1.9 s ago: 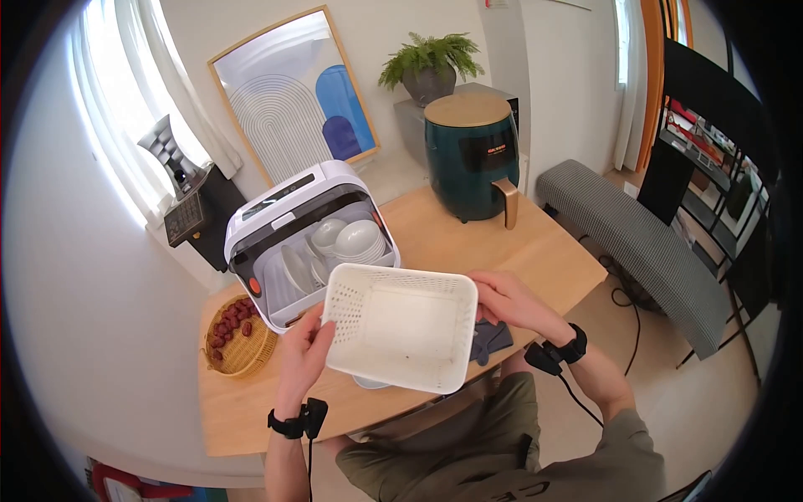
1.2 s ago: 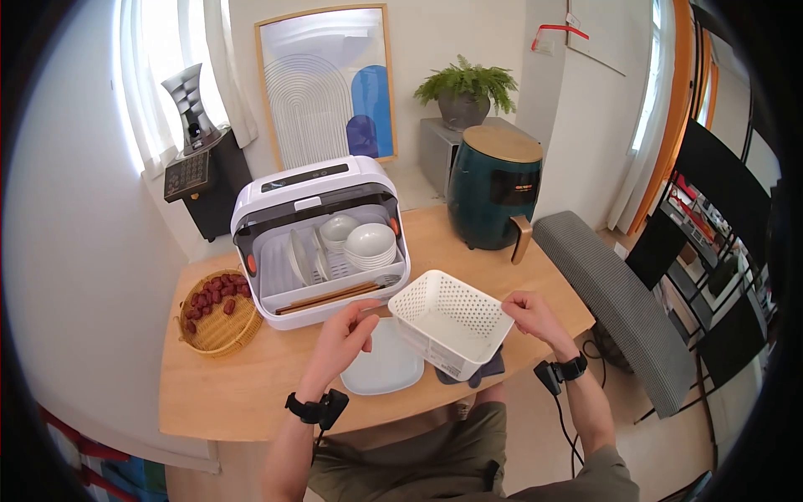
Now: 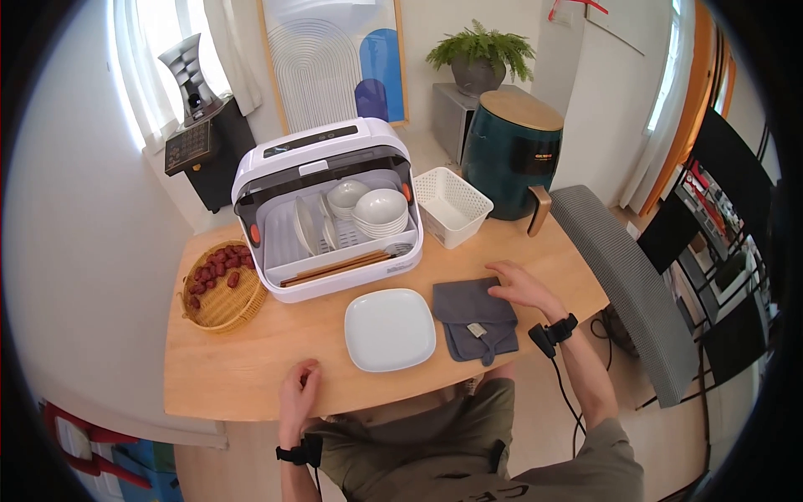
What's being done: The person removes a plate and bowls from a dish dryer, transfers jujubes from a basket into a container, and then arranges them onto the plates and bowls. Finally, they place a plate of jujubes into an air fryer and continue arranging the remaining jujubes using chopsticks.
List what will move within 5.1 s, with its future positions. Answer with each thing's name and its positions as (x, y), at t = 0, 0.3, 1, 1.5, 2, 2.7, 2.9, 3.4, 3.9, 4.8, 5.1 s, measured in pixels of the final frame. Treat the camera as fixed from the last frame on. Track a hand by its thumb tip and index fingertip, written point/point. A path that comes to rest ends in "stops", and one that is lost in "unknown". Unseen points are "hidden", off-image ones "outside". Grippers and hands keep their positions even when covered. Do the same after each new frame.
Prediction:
gray cloth pot holder: (474, 319) (474, 320) (493, 258) (408, 309) (457, 317) (452, 306) stops
left hand: (317, 373)/(315, 365) (319, 377)/(316, 369) (359, 362)/(350, 338) (365, 333)/(320, 292) (410, 335)/(390, 301) (269, 304)/(282, 315) (279, 306)/(288, 318) (299, 309)/(301, 330) stops
right hand: (493, 291)/(490, 265) (490, 300)/(494, 283) (517, 242)/(523, 228) (441, 273)/(439, 244) (476, 279)/(468, 260) (496, 251)/(495, 244) (505, 258)/(502, 255) (494, 264)/(491, 257) (495, 255)/(494, 255) (493, 268)/(502, 246) (491, 268)/(501, 247)

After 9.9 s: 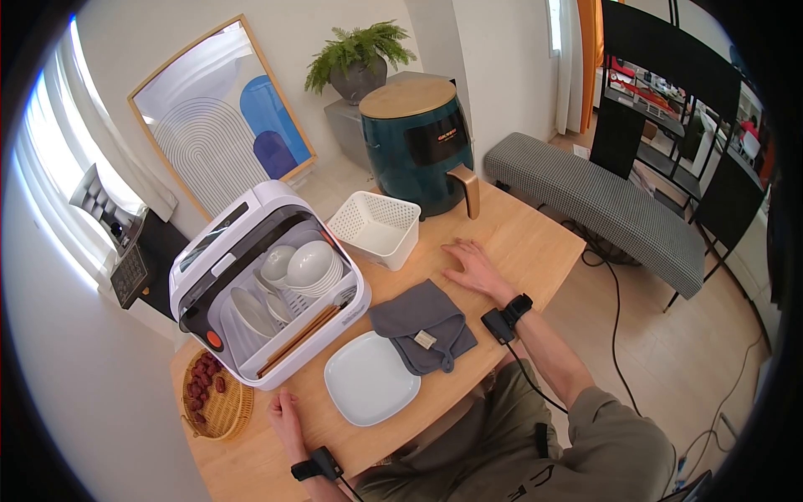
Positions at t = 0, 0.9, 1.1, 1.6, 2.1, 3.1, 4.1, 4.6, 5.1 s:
right hand: (444, 272)/(446, 247) (445, 272)/(445, 243) (445, 272)/(446, 243) (445, 272)/(447, 245) (446, 271)/(447, 242) (446, 271)/(443, 240) (480, 163)/(479, 174) (456, 166)/(457, 181) (460, 167)/(462, 187)

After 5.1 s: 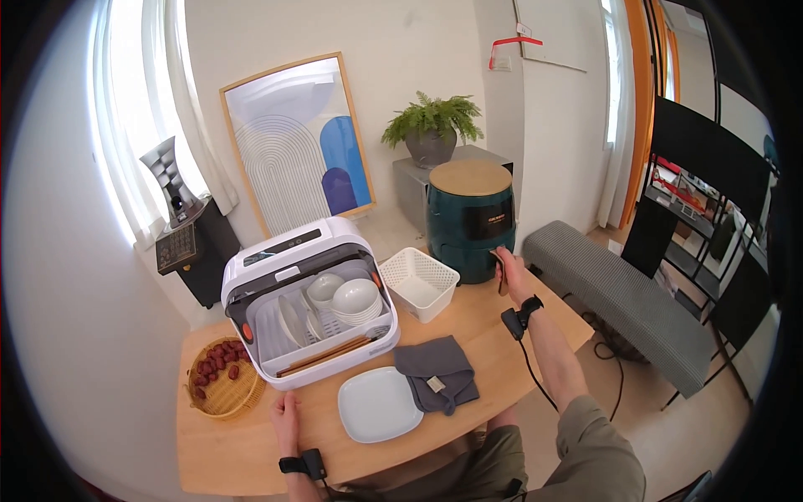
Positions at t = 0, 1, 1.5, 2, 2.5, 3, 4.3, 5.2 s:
dark green air fryer drawer: (473, 260) (510, 281) (524, 308) (525, 301) (510, 303) (491, 313) (482, 330) (485, 335)
round white plate of jujubes: hidden (508, 272) (525, 304) (526, 299) (506, 302) (485, 316) (480, 332) (484, 339)
left hand: (290, 393)/(298, 406) (288, 392)/(296, 405) (294, 391)/(300, 403) (292, 375)/(299, 383) (441, 299)/(446, 294) (446, 305)/(449, 302) (446, 327)/(454, 322) (445, 331)/(457, 322)
right hand: (501, 247)/(499, 265) (559, 283)/(553, 301) (581, 310)/(575, 329) (585, 303)/(579, 323) (580, 306)/(573, 330) (563, 318)/(556, 338) (554, 326)/(550, 351) (555, 334)/(552, 359)

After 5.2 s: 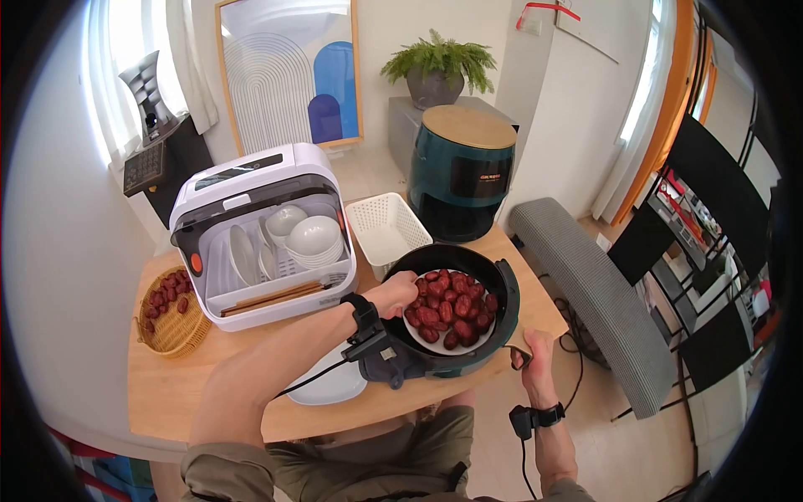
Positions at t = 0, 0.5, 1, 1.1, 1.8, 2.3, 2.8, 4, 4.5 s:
dark green air fryer drawer: (452, 309) (448, 311) (447, 312) (447, 313) (448, 311) (449, 310) (480, 296) (473, 228) (464, 218)
round white plate of jujubes: (449, 310) (446, 312) (445, 312) (445, 309) (446, 306) (445, 298) (416, 280) (372, 332) (373, 336)
left hand: (408, 292)/(424, 285) (412, 288)/(423, 283) (411, 286)/(424, 282) (412, 283)/(425, 280) (411, 279)/(421, 275) (408, 270)/(421, 266) (378, 248)/(391, 248) (335, 304)/(349, 302) (335, 306)/(351, 304)
right hand: (530, 328)/(521, 355) (525, 331)/(518, 356) (523, 331)/(516, 355) (523, 331)/(516, 354) (527, 328)/(518, 351) (529, 325)/(520, 349) (548, 319)/(537, 340) (529, 236)/(520, 252) (508, 217)/(499, 232)

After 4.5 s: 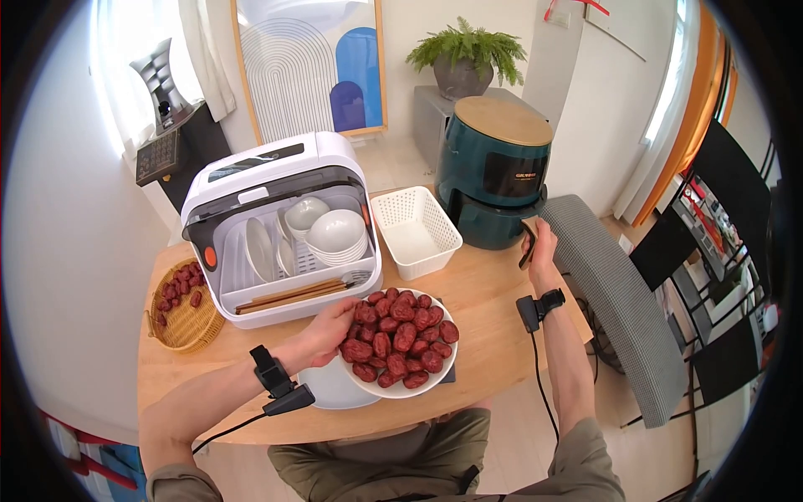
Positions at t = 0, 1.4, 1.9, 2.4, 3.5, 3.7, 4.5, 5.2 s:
gray cloth pot holder: (449, 375) (449, 375) (449, 375) (406, 347) (433, 334) (441, 330) (450, 325) (458, 321)
round white plate of jujubes: (398, 341) (396, 340) (329, 355) (249, 383) (249, 382) (249, 382) (242, 376) (237, 376)
left hand: (359, 309)/(375, 306) (355, 309)/(370, 306) (288, 331)/(300, 324) (213, 368)/(223, 362) (215, 368)/(224, 364) (215, 368)/(225, 364) (208, 375)/(213, 365) (203, 372)/(209, 362)
right hand: (541, 219)/(531, 234) (531, 220)/(517, 228) (533, 261)/(537, 249) (429, 353)/(422, 322) (465, 342)/(453, 318) (471, 337)/(462, 313) unknown

